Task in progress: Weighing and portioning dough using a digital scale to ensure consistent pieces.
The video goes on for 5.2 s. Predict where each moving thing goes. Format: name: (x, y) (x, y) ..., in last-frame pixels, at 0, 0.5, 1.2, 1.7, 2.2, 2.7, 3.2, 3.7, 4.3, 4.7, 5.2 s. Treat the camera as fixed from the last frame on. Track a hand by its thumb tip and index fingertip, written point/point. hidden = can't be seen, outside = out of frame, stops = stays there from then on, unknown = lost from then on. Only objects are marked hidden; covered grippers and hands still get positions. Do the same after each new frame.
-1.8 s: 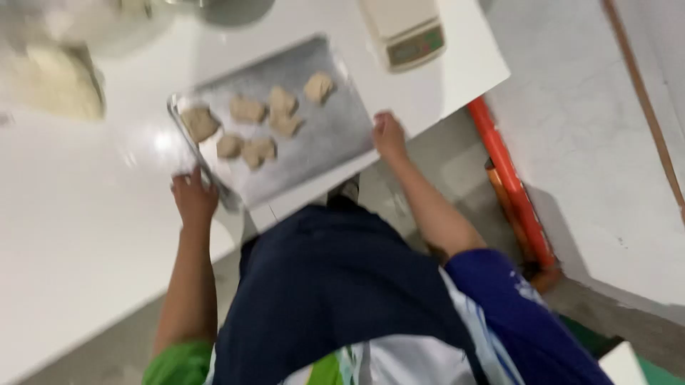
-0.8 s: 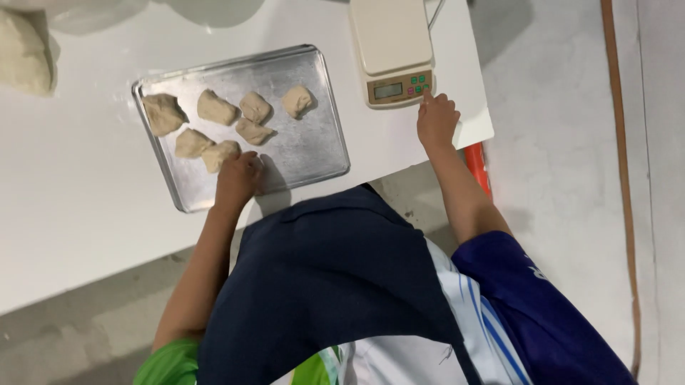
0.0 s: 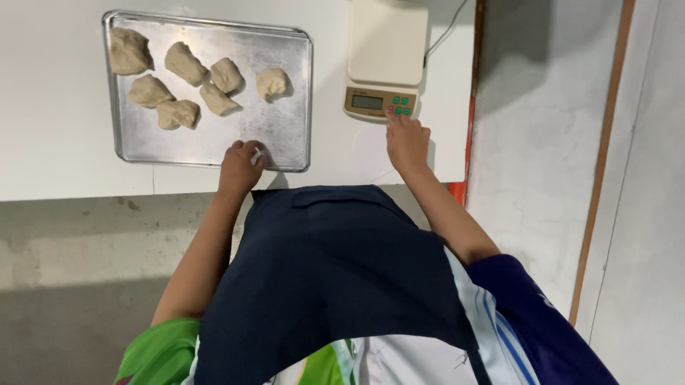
round dough piece: (272, 83) (272, 83) (272, 83) (274, 90) (328, 110) (393, 51) (399, 43) (399, 43) (397, 30) (286, 76) (283, 68)
squarish dough piece: (226, 75) (226, 75) (226, 75) (226, 75) (226, 75) (226, 75) (226, 75) (226, 75) (226, 75) (242, 80) (351, 47)
left hand: (261, 159)/(260, 146) (262, 158)/(253, 141) (257, 154)/(253, 149) (276, 109)/(273, 72) (327, 126)/(319, 99) (303, 138)/(294, 113) (294, 141)/(286, 121) (270, 114)/(263, 98) (225, 84)/(213, 56) (250, 99)/(232, 73) (296, 94)/(278, 30)
right hand: (390, 126)/(387, 112) (390, 128)/(387, 115) (398, 135)/(397, 117) (406, 138)/(406, 120) (345, 134)/(346, 119) (401, 43)/(407, 32) (459, 55)/(455, 42) (442, 46)/(442, 31) (390, 36)/(399, 21) (285, 86)/(283, 54) (357, 48)/(364, 29)

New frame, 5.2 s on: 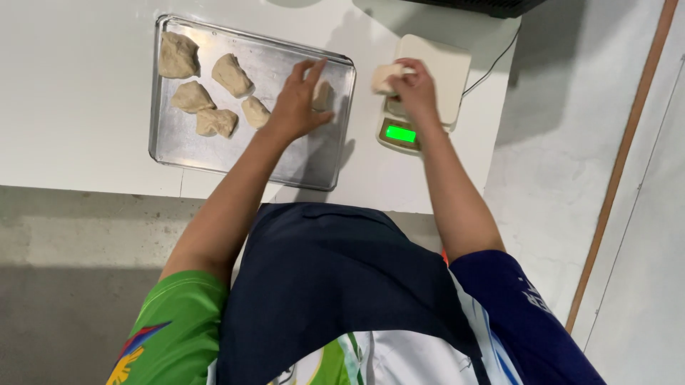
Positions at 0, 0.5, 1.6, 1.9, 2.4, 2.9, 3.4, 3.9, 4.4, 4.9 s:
round dough piece: (321, 96) (321, 96) (321, 96) (314, 90) (327, 109) (329, 126) (283, 94) (297, 97) stops
squarish dough piece: (386, 79) (429, 73) stops
small dough scrap: hidden hidden hidden hidden hidden hidden (376, 145) (367, 160) stops
left hand: (330, 117)/(323, 59) (308, 116)/(295, 77) (312, 109)/(304, 66) (306, 97)/(293, 74) (330, 105)/(332, 93) (339, 126)/(333, 120) (298, 102)/(290, 88) (299, 113)/(294, 61) (257, 99)/(251, 67) (296, 103)/(294, 81)
right hand: (390, 80)/(397, 63) (466, 82)/(474, 69) (394, 99)/(398, 75) (309, 107)/(325, 91) (339, 115)/(336, 98) (347, 129)/(346, 122) (377, 148)/(376, 139) (369, 163)/(372, 155) (368, 167)/(354, 149) (416, 76)/(434, 53)

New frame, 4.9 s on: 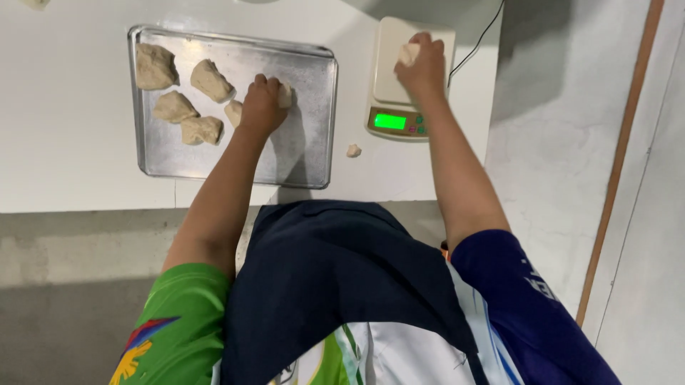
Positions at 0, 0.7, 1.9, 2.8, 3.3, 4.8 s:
round dough piece: (281, 95) (303, 85) (423, 65) (328, 58) (303, 70) (303, 70)
squarish dough piece: (410, 56) hidden (323, 95) stops
oblong dough piece: (234, 112) (234, 112) (234, 112) (234, 112) (241, 124) (432, 50)
lumpy dough piece: (201, 130) (201, 130) (201, 130) (201, 130) (201, 130) (240, 127)
left hand: (282, 102)/(277, 80) (316, 96)/(278, 51) (273, 79)/(274, 63) (262, 142)/(260, 120) (254, 163)/(257, 145) (241, 135)/(236, 125)
right hand: (400, 63)/(417, 36) (307, 92)/(313, 63) (455, 76)/(452, 67) (328, 72)/(324, 31) (256, 141)/(243, 107) (352, 169)/(339, 164)

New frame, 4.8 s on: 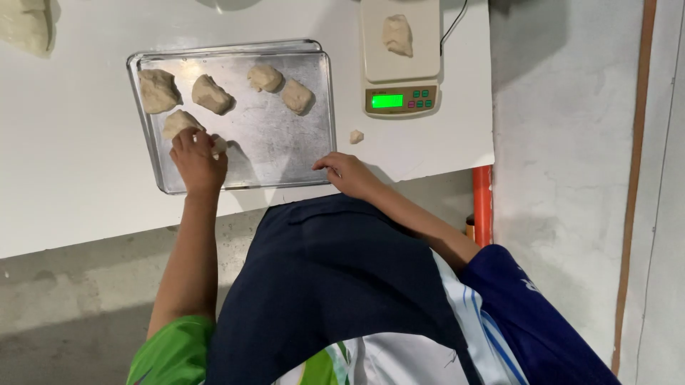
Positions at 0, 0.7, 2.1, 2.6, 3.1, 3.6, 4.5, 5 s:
oblong dough piece: (397, 35) (397, 35) (397, 35) (397, 35) (309, 90) (300, 126) (294, 109) (283, 102)
lumpy dough piece: (213, 144) (233, 143) (234, 147) (234, 147) (234, 147) (234, 147) (234, 147) (247, 148)
small dough scrap: (356, 137) (358, 122) hidden hidden hidden hidden hidden hidden
left hand: (219, 152)/(211, 142) (242, 142)/(215, 130) (229, 141)/(200, 128) (235, 139)/(208, 123) (299, 111)/(288, 92) (292, 126)/(281, 118) (250, 158)/(250, 157) (227, 150)/(229, 151)
right hand: (331, 169)/(317, 165) (355, 125)/(355, 117) (462, 25)/(457, 22) (387, 48)/(403, 14) (304, 108)/(299, 75) (299, 129)/(290, 118) (303, 119)/(295, 103) (261, 164)/(248, 131)

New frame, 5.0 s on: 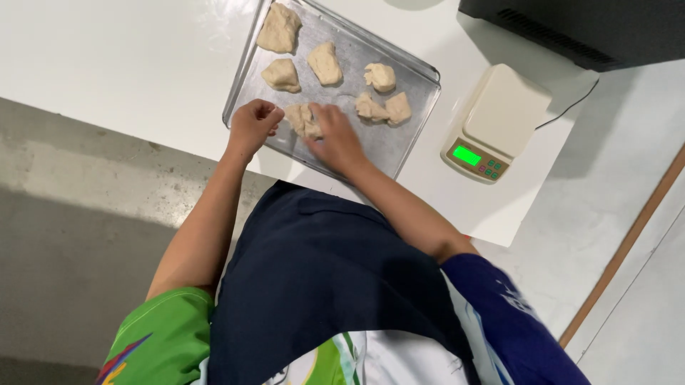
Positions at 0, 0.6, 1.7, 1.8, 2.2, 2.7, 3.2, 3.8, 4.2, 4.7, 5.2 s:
lumpy dough piece: (304, 121) (484, 104) (490, 95) (490, 95) (493, 100) (404, 116) (348, 133) (335, 138) (353, 152) (357, 149) (448, 125)
left hand: (280, 111)/(280, 112) (289, 115)/(288, 114) (343, 109)/(342, 107) (339, 109)/(340, 112) (323, 120)/(325, 117) (286, 120)/(288, 113) (343, 139)/(337, 122) (315, 134)/(319, 134) (239, 63)/(245, 54) (250, 47)/(236, 71) (272, 79)/(256, 62)
right hand: (306, 141)/(311, 105) (475, 111)/(489, 97) (498, 153)/(493, 140) (499, 144)/(496, 131) (479, 106)/(511, 86) (401, 128)/(410, 107) (344, 140)/(350, 118) (337, 138)/(339, 131) (346, 158)/(352, 136) (405, 155)/(405, 140) (444, 131)/(460, 118)

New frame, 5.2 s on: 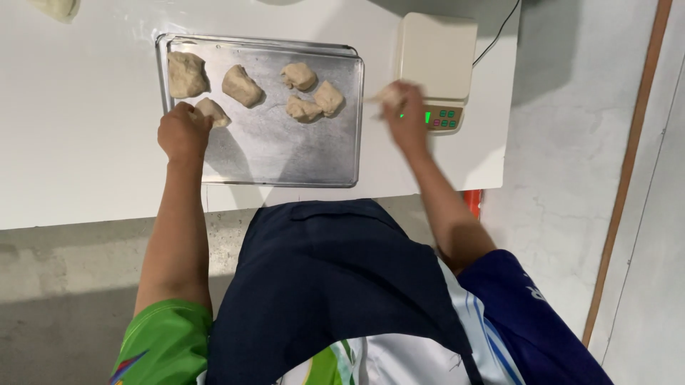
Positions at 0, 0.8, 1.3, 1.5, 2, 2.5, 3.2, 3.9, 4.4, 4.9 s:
lumpy dough piece: (387, 97) (439, 50) (432, 54) (430, 50) (326, 140) stops
triangular dough piece: (212, 112) (217, 109) (220, 117) (220, 119) (283, 116) (427, 54) (424, 47) (422, 56) (347, 103) (326, 120)
left hand: (213, 123)/(192, 114) (207, 116)/(196, 111) (222, 129)/(204, 124) (218, 123)/(203, 121) (285, 119)/(275, 110) (284, 115)/(284, 109) (319, 145)/(318, 145) (295, 142)/(292, 134) (328, 101)/(330, 110) (312, 114)/(314, 115)
right hand: (386, 104)/(395, 86) (487, 78)/(490, 57) (418, 61)/(439, 36) (419, 53)/(425, 41) (321, 151)/(316, 108) (422, 67)/(437, 32) (325, 155)/(325, 140) (420, 71)/(436, 30) (346, 115)/(343, 99) (328, 130)/(326, 116)

